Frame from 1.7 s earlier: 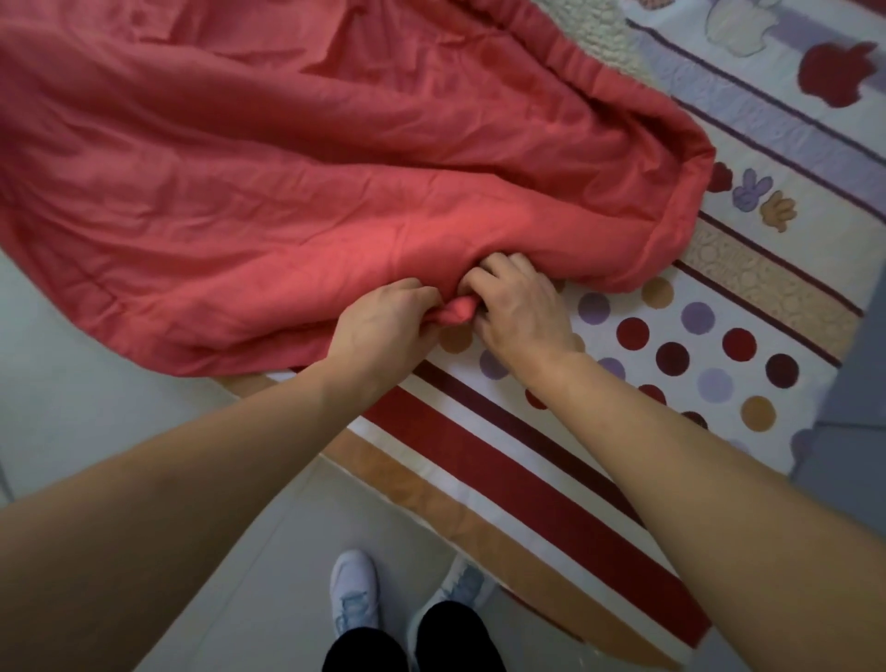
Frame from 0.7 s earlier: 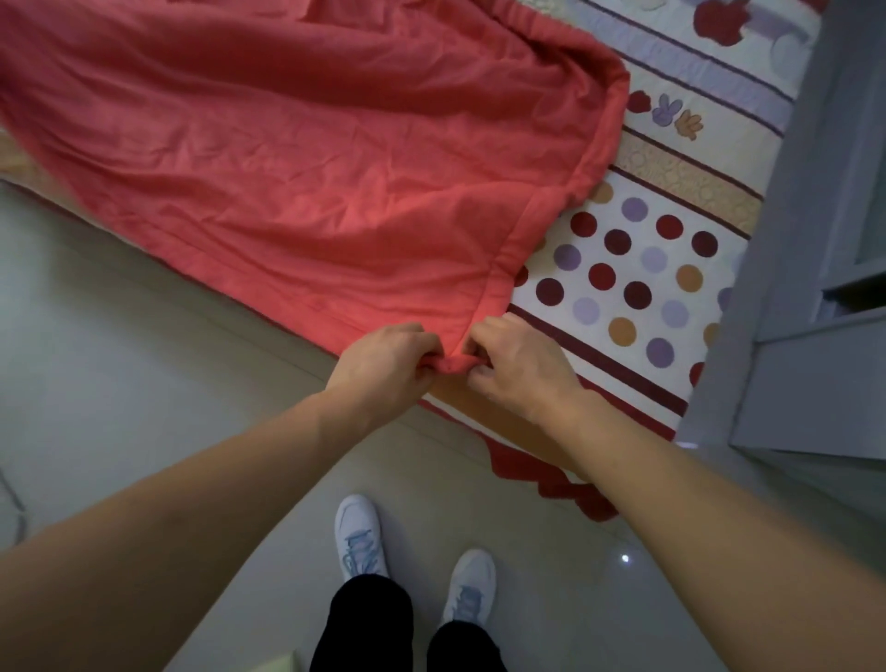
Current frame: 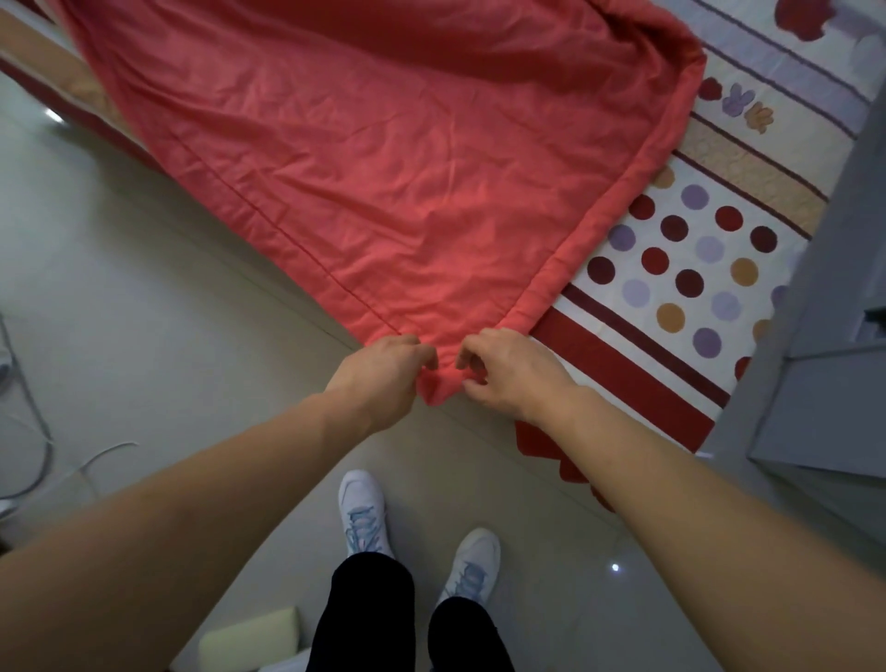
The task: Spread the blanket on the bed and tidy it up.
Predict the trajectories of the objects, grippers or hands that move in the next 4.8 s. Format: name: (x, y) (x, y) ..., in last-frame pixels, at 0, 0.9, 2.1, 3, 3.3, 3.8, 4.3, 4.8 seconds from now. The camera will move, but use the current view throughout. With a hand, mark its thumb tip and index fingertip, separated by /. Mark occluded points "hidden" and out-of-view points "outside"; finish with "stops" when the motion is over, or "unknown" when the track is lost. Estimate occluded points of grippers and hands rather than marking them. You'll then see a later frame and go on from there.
coral red blanket with cream fleece lining: (374, 118) outside outside (594, 73) (628, 54) (783, 67) outside outside
left hand: (408, 377)/(433, 364) (583, 240)/(590, 224) (485, 243)/(486, 235) (513, 315)/(506, 294) (531, 306)/(525, 295) (619, 344)/(609, 337) (672, 385)/(673, 384) (714, 399)/(718, 401)
right hand: (461, 380)/(460, 364) (657, 249)/(651, 241) (555, 200)/(544, 193) (575, 256)/(555, 252) (576, 242)/(565, 243) (649, 274)/(640, 272) (697, 310)/(700, 303) (740, 319)/(738, 313)

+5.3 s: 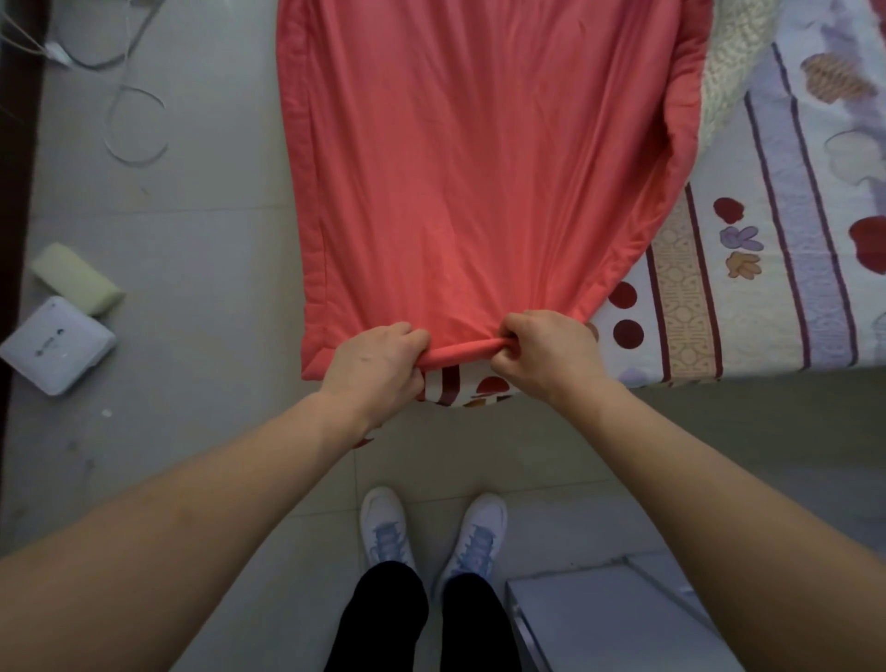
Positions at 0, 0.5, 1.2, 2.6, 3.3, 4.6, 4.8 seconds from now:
coral red blanket with cream fleece lining: (478, 139) (488, 169) outside outside outside outside outside
left hand: (415, 365)/(413, 360) (444, 384)/(424, 370) (615, 205)/(612, 202) outside outside outside outside
right hand: (505, 347)/(510, 346) (498, 375)/(498, 359) (702, 216)/(685, 204) outside outside outside outside

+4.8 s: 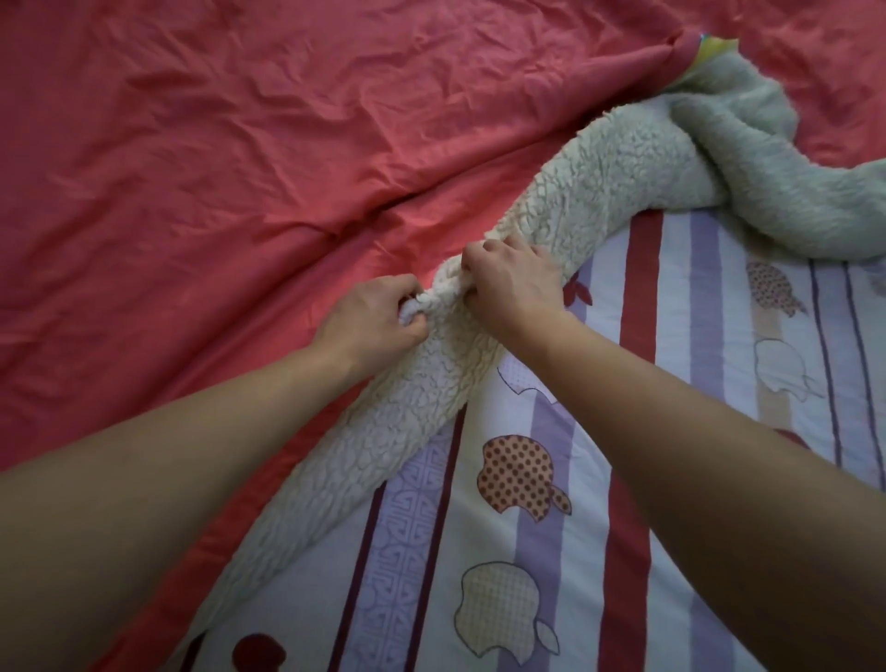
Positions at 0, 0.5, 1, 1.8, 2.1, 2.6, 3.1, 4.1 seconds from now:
coral red blanket with cream fleece lining: (284, 166) (309, 170) (350, 215) (407, 381) (449, 438) (463, 431) (486, 355) (497, 320)
left hand: (418, 319)/(423, 310) (503, 394)/(498, 388) (554, 494)/(550, 490) outside outside outside (610, 572)/(614, 559) (660, 397)/(636, 381)
right hand: (482, 282)/(475, 266) (549, 357)/(547, 333) (593, 451)/(601, 427) (652, 626)/(659, 592) outside/(677, 649) (649, 652)/(637, 634) (722, 523)/(688, 493) (699, 309)/(656, 302)

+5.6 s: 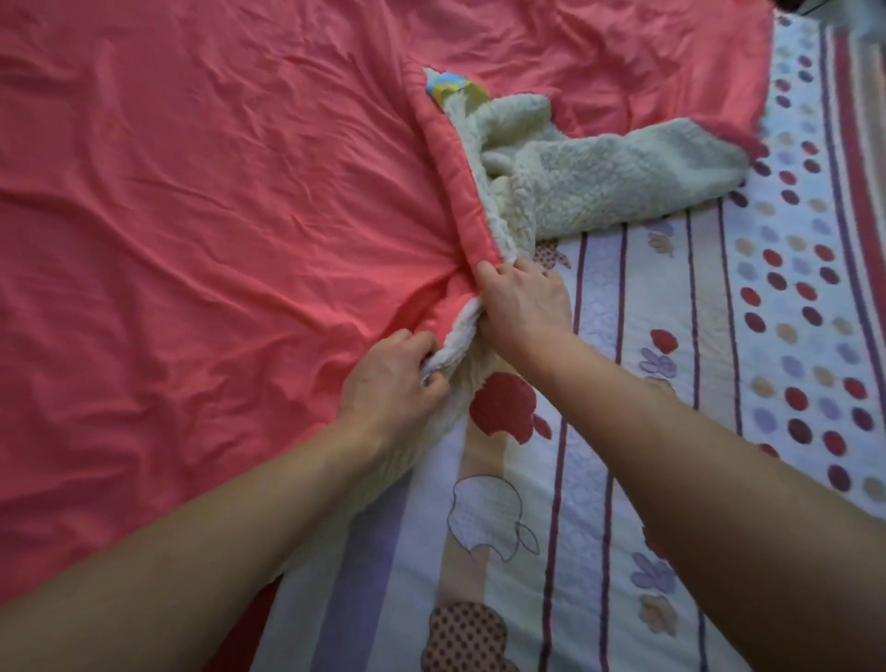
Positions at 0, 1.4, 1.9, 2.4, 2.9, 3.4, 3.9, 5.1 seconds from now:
coral red blanket with cream fleece lining: (249, 208) (393, 451) (380, 556) (407, 566) (414, 585) (438, 573) (449, 442) (418, 312)
left hand: (438, 373)/(432, 365) outside/(530, 661) outside outside outside outside (544, 571)/(540, 543) (500, 370)/(487, 339)
right hand: (492, 299)/(486, 284) (601, 611)/(623, 604) outside outside outside outside (613, 582)/(601, 553) (564, 358)/(541, 320)

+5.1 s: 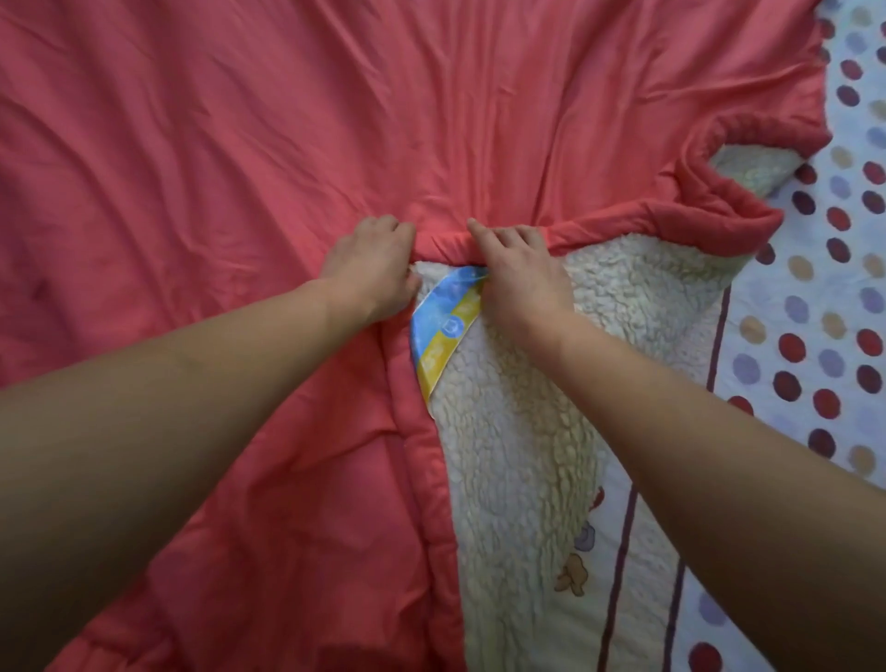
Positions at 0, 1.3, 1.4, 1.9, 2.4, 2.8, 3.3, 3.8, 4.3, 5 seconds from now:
coral red blanket with cream fleece lining: (291, 180) (530, 349) (569, 371) (779, 489) outside (877, 590) (767, 521) (786, 557) (761, 565) outside
left hand: (416, 276)/(407, 238) (689, 581)/(665, 564) (717, 612)/(696, 602) outside outside outside outside outside outside outside
right hand: (498, 267)/(475, 216) (719, 488)/(716, 473) (742, 515)/(738, 497) (859, 637)/(849, 609) outside outside outside outside outside outside

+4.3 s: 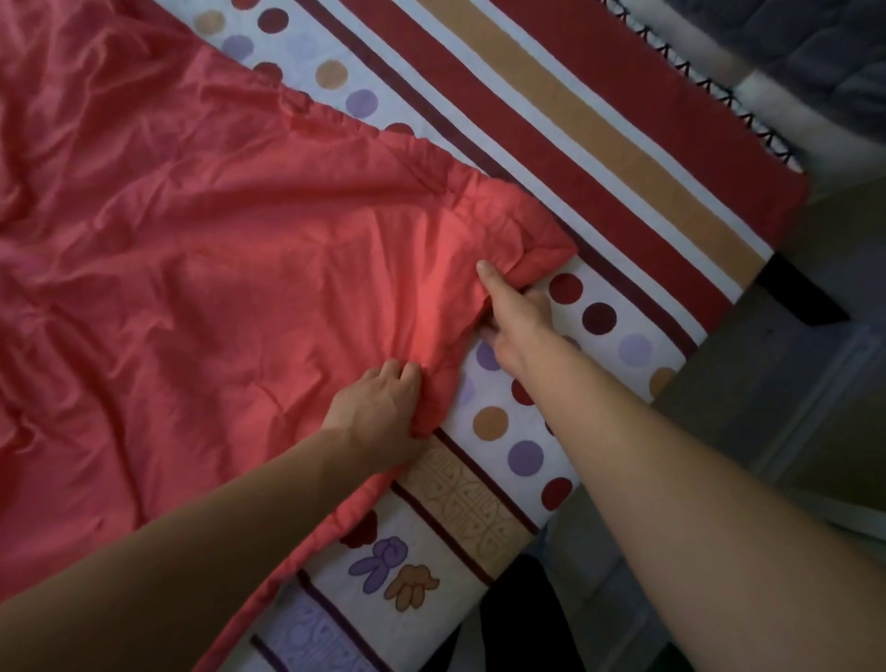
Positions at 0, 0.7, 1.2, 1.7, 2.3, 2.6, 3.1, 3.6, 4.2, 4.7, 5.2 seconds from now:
coral red blanket with cream fleece lining: (187, 263) (296, 249) (375, 287) (389, 325) (334, 264) (334, 264) (334, 264) (334, 264) outside outside outside
left hand: (430, 436)/(415, 385) (513, 417)/(515, 403) (583, 475)/(587, 451) (585, 508)/(575, 488) (572, 443)/(547, 438) (472, 333)/(473, 328) (288, 209)/(294, 202) (252, 82)/(261, 79) (326, 60)/(338, 47) (338, 12)/(345, 10) (340, 19)/(345, 8)
right hand: (471, 253)/(481, 278) (597, 258)/(596, 273) (679, 316)/(676, 331) (669, 367)/(671, 378) (690, 343)/(710, 339) (596, 271)/(599, 263) (381, 162)/(382, 154) (317, 69)/(317, 65) (336, 71)/(357, 76) (363, 34)/(371, 35) (373, 36)/(383, 37)

